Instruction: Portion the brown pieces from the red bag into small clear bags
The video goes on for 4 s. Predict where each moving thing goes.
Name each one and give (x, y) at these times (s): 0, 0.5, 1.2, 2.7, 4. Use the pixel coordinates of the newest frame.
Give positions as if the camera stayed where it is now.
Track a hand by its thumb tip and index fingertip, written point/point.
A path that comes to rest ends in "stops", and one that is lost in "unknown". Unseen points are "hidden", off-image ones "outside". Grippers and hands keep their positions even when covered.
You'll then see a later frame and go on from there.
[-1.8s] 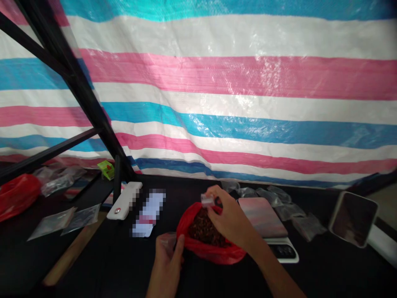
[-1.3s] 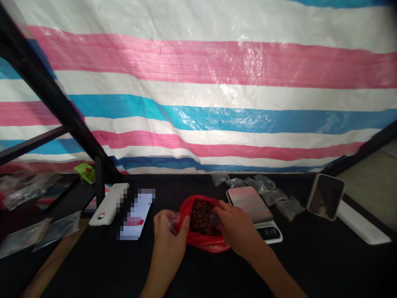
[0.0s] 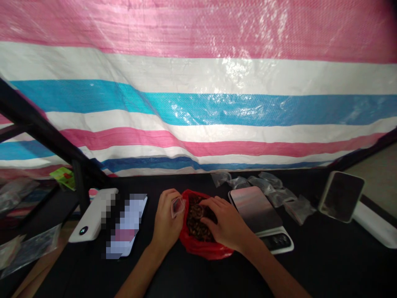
small clear zip bag: (177, 207) (192, 217) (187, 218) (173, 206) (175, 206)
small clear scoop cup: (209, 214) (201, 216) (193, 216) (212, 202) (208, 212)
left hand: (184, 203)/(184, 200) (194, 219)/(195, 206) (190, 215)/(191, 209) (179, 201)/(176, 206) (185, 202)/(183, 205)
right hand: (205, 219)/(200, 207) (205, 220)/(195, 207) (201, 224)/(193, 215) (221, 209)/(207, 198) (207, 213)/(202, 205)

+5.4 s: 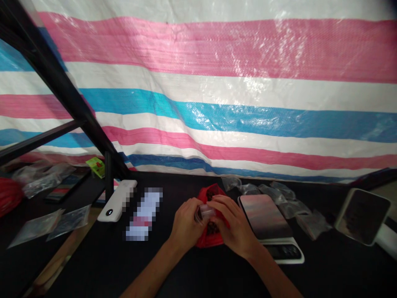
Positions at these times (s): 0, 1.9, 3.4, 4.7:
small clear zip bag: (198, 214) (189, 205) (189, 202) (194, 208)
small clear scoop cup: (207, 212) (215, 207) (214, 210) (209, 208)
red plastic bag of brown pieces: (210, 220) (210, 211) (210, 213) (211, 218)
left hand: (204, 213)/(204, 211) (197, 212)/(188, 199) (196, 209)/(192, 199) (198, 208)/(199, 204)
right hand: (213, 217)/(206, 207) (220, 208)/(216, 202) (220, 214)/(214, 209) (215, 214)/(209, 202)

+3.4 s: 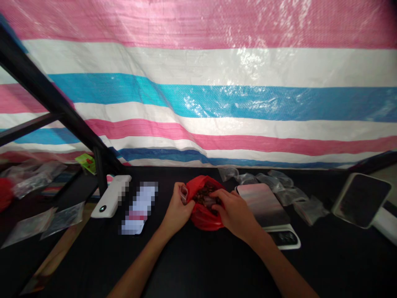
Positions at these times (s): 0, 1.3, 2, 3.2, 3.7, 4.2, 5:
small clear zip bag: (184, 194) (190, 200) (193, 204) (205, 203) (270, 203) (264, 204) (262, 223)
small clear scoop cup: (210, 200) (204, 199) (201, 199) hidden hidden hidden hidden
left hand: (191, 201)/(187, 191) (193, 199)/(194, 196) (200, 206)/(197, 200) (208, 213)/(205, 193) (201, 206)/(202, 188) (195, 199)/(196, 185) (186, 187)/(190, 183)
right hand: (216, 205)/(210, 200) (210, 205)/(204, 193) (211, 207)/(201, 195) (205, 209)/(212, 178) (259, 195)/(257, 182) (266, 182)/(256, 183) (314, 209)/(293, 200)

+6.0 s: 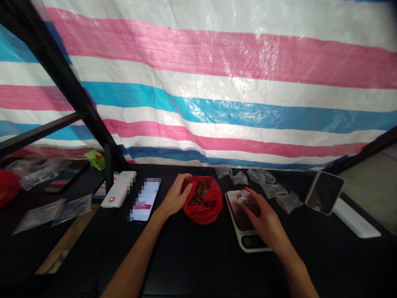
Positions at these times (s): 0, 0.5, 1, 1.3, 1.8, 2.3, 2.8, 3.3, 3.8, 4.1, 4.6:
small clear zip bag: (249, 204) (207, 196) (209, 194) (209, 195) (211, 194) (247, 207) (251, 212) (251, 212) (249, 210) (238, 204) (208, 198)
left hand: (191, 184)/(193, 177) (191, 184)/(193, 178) (191, 183)/(195, 180) (190, 183)/(195, 180) (189, 183)/(194, 181) (190, 184)/(195, 181) (192, 186)/(196, 184) (190, 186)/(195, 185) (191, 187)/(196, 185) (191, 186)/(196, 185) (186, 183)/(192, 182)
right hand: (243, 205)/(245, 189) (206, 199)/(201, 183) (208, 197)/(203, 184) (208, 197)/(203, 185) (209, 195)/(204, 184) (251, 210)/(244, 192) (292, 233)/(292, 218) (288, 230)/(286, 218) (247, 211)/(252, 197) (235, 205)/(235, 197) (210, 200)/(208, 197)

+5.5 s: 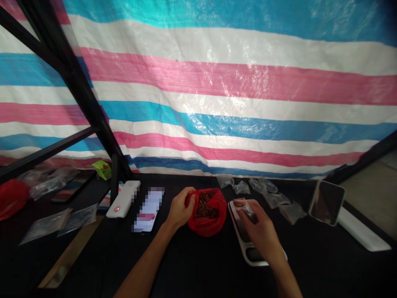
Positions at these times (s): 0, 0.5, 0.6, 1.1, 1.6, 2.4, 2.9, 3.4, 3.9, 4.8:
small clear zip bag: (247, 211) (254, 219) (256, 222) (256, 222) (256, 222) (214, 205) (211, 203) (222, 204) (258, 222) (258, 224)
left hand: (194, 195)/(196, 193) (194, 196)/(198, 194) (195, 196)/(199, 194) (192, 195)/(196, 192) (189, 194)/(192, 187) (186, 191)/(189, 184) (186, 191)/(188, 182) (186, 191)/(188, 183) (187, 192)/(189, 184) (183, 188)/(187, 184)
right hand: (239, 208)/(236, 202) (251, 220)/(254, 201) (259, 219)/(262, 202) (290, 229)/(290, 223) (290, 231)/(286, 228) (216, 208)/(208, 191) (210, 205)/(204, 192) (216, 207)/(215, 193) (255, 218)/(255, 201) (290, 224)/(280, 219)

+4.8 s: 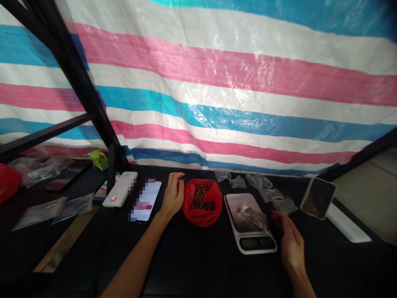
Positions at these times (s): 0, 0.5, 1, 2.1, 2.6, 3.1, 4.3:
small clear zip bag: (252, 217) (252, 217) (252, 217) (194, 188) (195, 195) (193, 194) (195, 197)
left hand: (181, 181)/(185, 176) (181, 180)/(185, 176) (180, 180)/(185, 177) (189, 181)/(191, 178) (190, 183)/(192, 184) (191, 183)/(193, 185) (195, 185)/(196, 188)
right hand: (282, 217)/(273, 213) (280, 216)/(270, 213) (272, 220)/(269, 213) (194, 185)/(194, 178) (203, 184)/(199, 178) (201, 185)/(199, 173) (200, 186)/(201, 172)

